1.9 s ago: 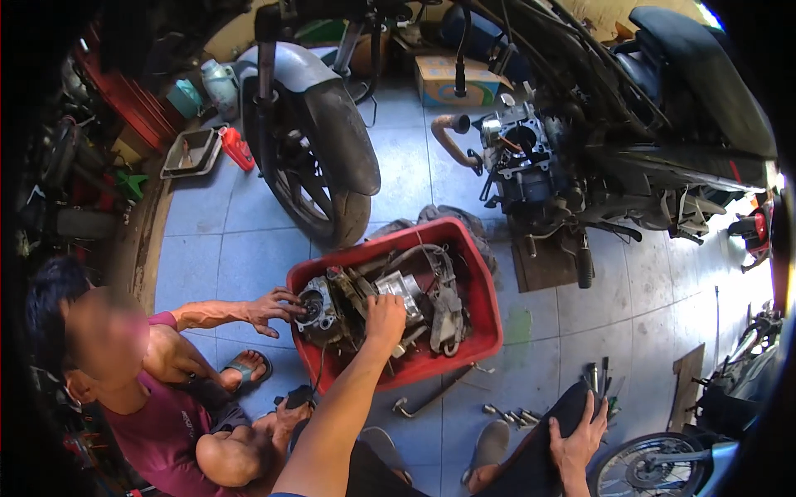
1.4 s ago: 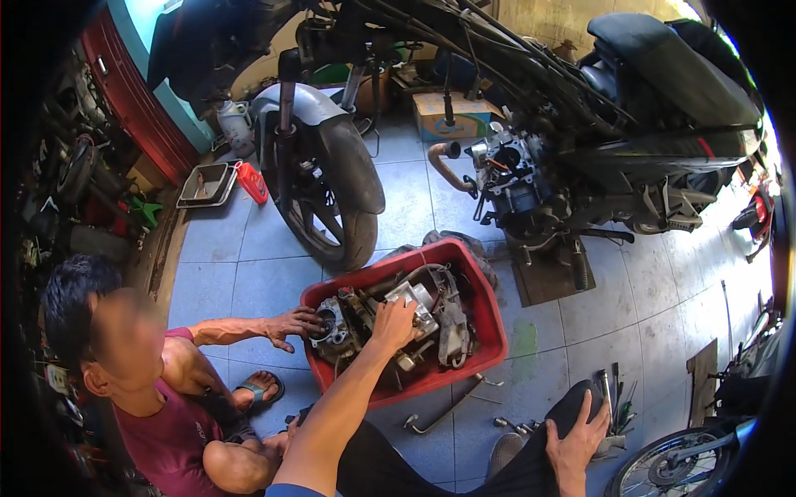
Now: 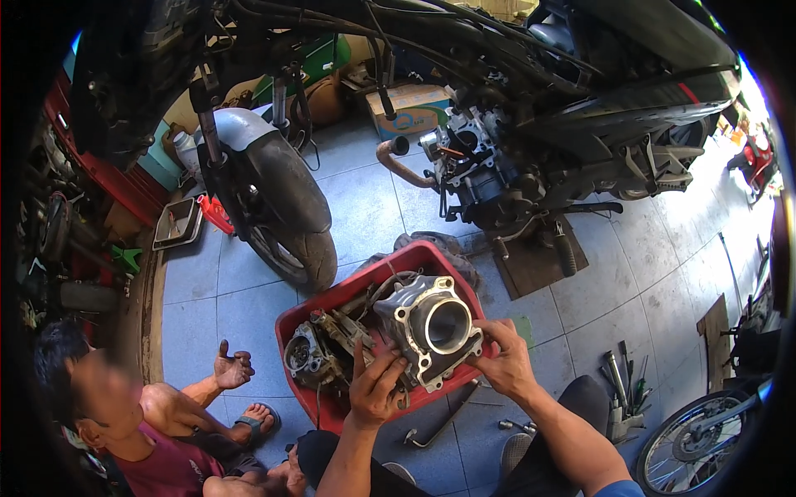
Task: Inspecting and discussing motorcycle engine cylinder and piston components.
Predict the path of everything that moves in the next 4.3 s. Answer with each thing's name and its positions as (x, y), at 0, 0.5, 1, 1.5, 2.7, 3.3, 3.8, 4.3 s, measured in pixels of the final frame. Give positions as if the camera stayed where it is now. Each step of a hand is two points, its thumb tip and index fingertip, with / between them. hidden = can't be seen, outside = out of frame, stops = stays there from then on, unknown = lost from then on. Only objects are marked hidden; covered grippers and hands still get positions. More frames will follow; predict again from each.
silver engine cylinder block: (427, 328) (419, 336) (421, 336) (420, 336) (428, 329) (425, 337) (429, 351) (432, 372)
left hand: (411, 392)/(403, 361) (407, 372)/(393, 369) (414, 374)/(394, 366) (419, 373)/(396, 362) (430, 390)/(401, 360) (422, 391)/(396, 359) (403, 349)/(398, 351) (399, 335)/(404, 361)
right hand: (466, 360)/(470, 326) (471, 363)/(473, 333) (476, 367)/(476, 337) (478, 373)/(479, 345) (466, 360)/(475, 332) (461, 363)/(468, 334) (456, 336)/(463, 349) (454, 326)/(458, 352)

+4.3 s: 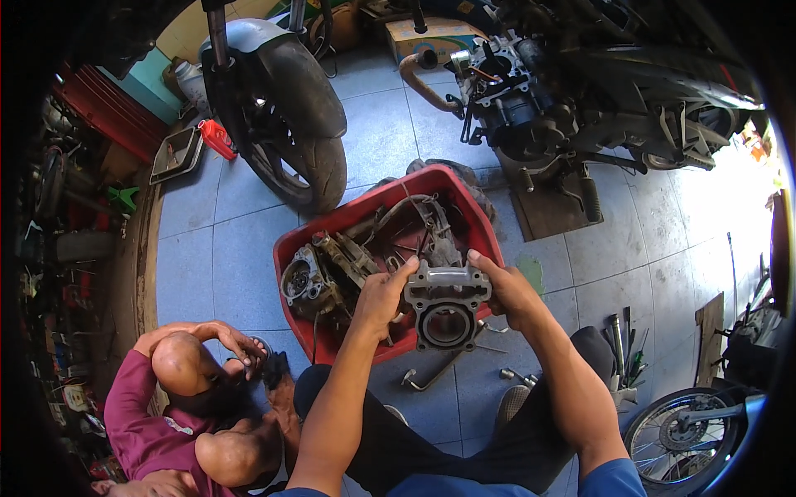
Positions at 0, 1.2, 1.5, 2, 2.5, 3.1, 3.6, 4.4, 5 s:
silver engine cylinder block: (445, 303) (468, 299) (473, 296) (473, 296) (425, 296) (416, 271) (440, 262) (464, 268) (471, 217)
left hand: (412, 259)/(415, 289) (430, 258)/(442, 279) (429, 258)/(443, 276) (432, 255)/(442, 286) (429, 248)/(398, 259) (479, 220)/(424, 207) (498, 221)/(454, 195) (550, 231)/(482, 190) (449, 310)/(444, 249)
right hand: (474, 253)/(475, 285) (489, 248)/(498, 277) (491, 246)/(499, 274) (493, 243)/(498, 271) (475, 254)/(464, 286) (476, 250)/(448, 272) (476, 252)/(452, 270) (501, 254)/(467, 248) (514, 255)/(478, 247)

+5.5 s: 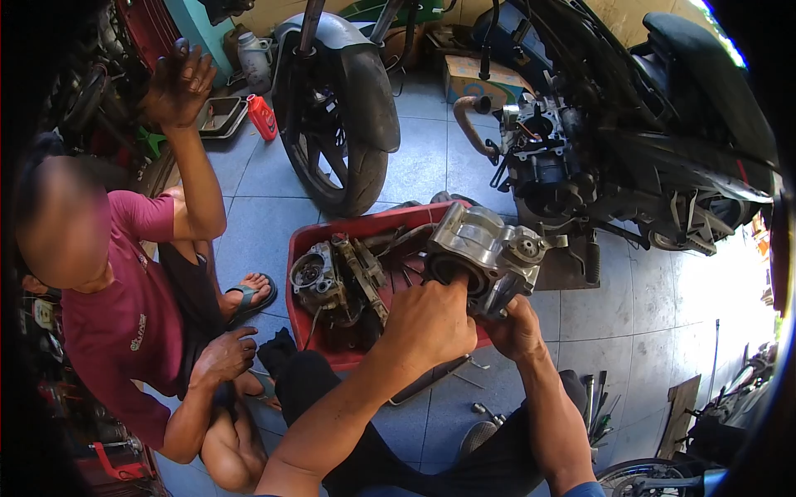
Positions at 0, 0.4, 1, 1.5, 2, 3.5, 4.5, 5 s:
silver engine cylinder block: (484, 256) (486, 255) (444, 285) (433, 307) (429, 313) (433, 304) (420, 327) (428, 334)
left hand: (458, 316)/(452, 294) (456, 318)/(457, 280) (401, 264)/(397, 252) (429, 289)/(429, 264) (419, 294)/(420, 264) (394, 272)/(402, 248) (396, 327)/(384, 312) (398, 348)/(388, 329)
right hand: (511, 299)/(482, 279) (514, 296)/(486, 282) (482, 305)/(467, 309) (475, 322)/(461, 327) (481, 316)/(462, 320) (486, 315)/(474, 327) (435, 344)/(452, 342) (445, 348)/(458, 341)

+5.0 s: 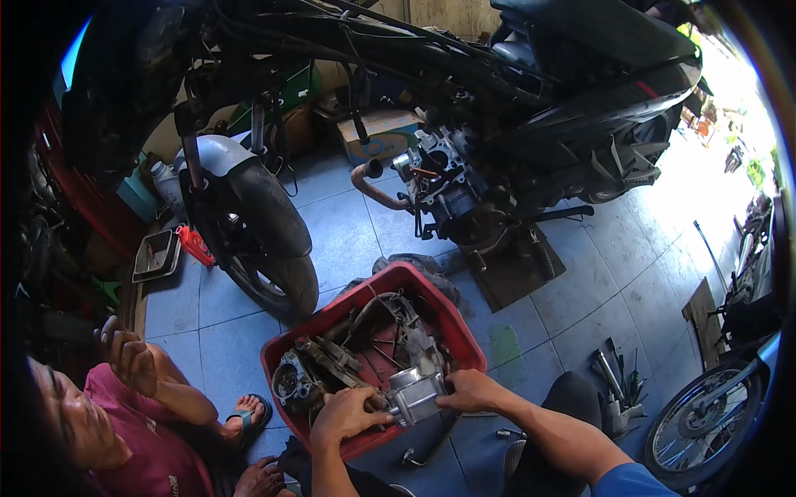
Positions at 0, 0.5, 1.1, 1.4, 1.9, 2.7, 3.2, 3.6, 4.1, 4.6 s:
silver engine cylinder block: (415, 396) (425, 400) (427, 402) (432, 396) (424, 399) (417, 398) (421, 396) (422, 396) (423, 397) (422, 404)
left hand: (392, 421)/(377, 407) (412, 434)/(400, 418) (416, 441)/(402, 421) (418, 430)/(412, 414) (403, 429)/(398, 414) (400, 405)/(376, 396) (414, 391)/(393, 381) (413, 391)/(392, 381) (414, 390)/(392, 380) (408, 337)/(388, 330)
right hand: (438, 401)/(449, 389) (449, 404)/(459, 393) (457, 403)/(461, 393) (459, 397)/(465, 386) (449, 406)/(461, 391) (453, 394)/(465, 374) (454, 389)/(468, 368) (456, 389)/(465, 369) (458, 389)/(470, 368) (516, 313)/(538, 284)

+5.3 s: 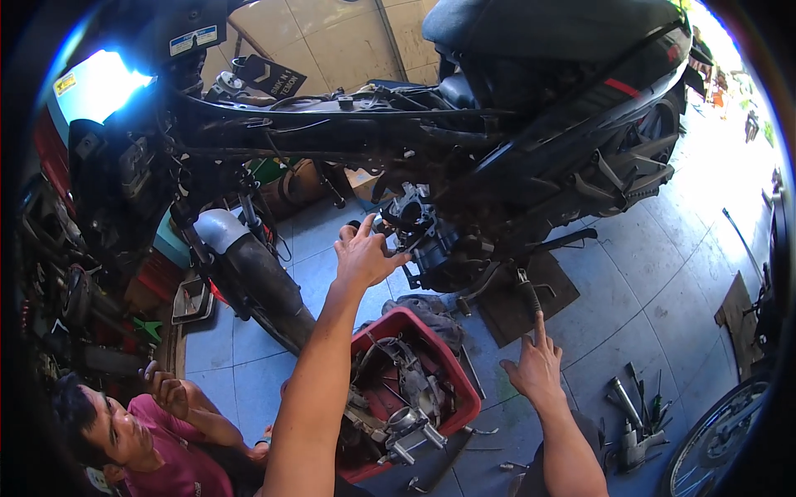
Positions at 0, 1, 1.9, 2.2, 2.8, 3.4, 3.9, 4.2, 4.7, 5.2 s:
left hand: (406, 261)/(386, 254) (403, 346)/(388, 336) (394, 406)/(384, 395) (378, 405)/(373, 390) (367, 403)/(357, 385) (411, 417)/(398, 403) (426, 427)/(419, 414) (432, 430)/(426, 418) stops
right hand: (505, 366)/(525, 342) (509, 366)/(530, 341) (432, 393)/(436, 368) (438, 389)/(444, 365) (443, 389)/(450, 365) (478, 359)/(493, 332) (518, 343)/(543, 309) (515, 348)/(538, 321) (512, 351)/(535, 324) (509, 353)/(532, 326)

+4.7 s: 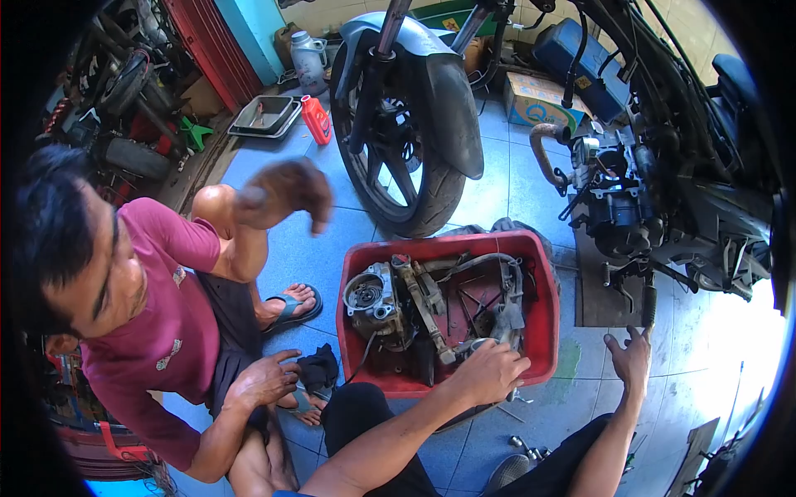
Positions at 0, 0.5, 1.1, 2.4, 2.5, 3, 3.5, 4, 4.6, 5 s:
silver engine cylinder block: (473, 349) (473, 349) (473, 349) (473, 349) (473, 349) (473, 349) (473, 349) (473, 349) (489, 374) (505, 360)
left hand: (519, 384)/(521, 368) (519, 382)/(521, 367) (521, 383)/(524, 368) (530, 439)/(537, 436) (530, 437)/(536, 434) (528, 433)/(536, 431) (529, 434)/(534, 428) (457, 358)/(438, 343) (452, 399)/(440, 383) (473, 366)/(457, 359)
right hand: (610, 340)/(632, 328) (608, 340)/(631, 328) (607, 341)/(630, 329) (608, 341)/(631, 328) (608, 341)/(630, 329) (608, 342)/(631, 331) (604, 342)/(627, 330) (603, 343)/(629, 329) (501, 395)/(517, 379) (521, 361)/(524, 363)

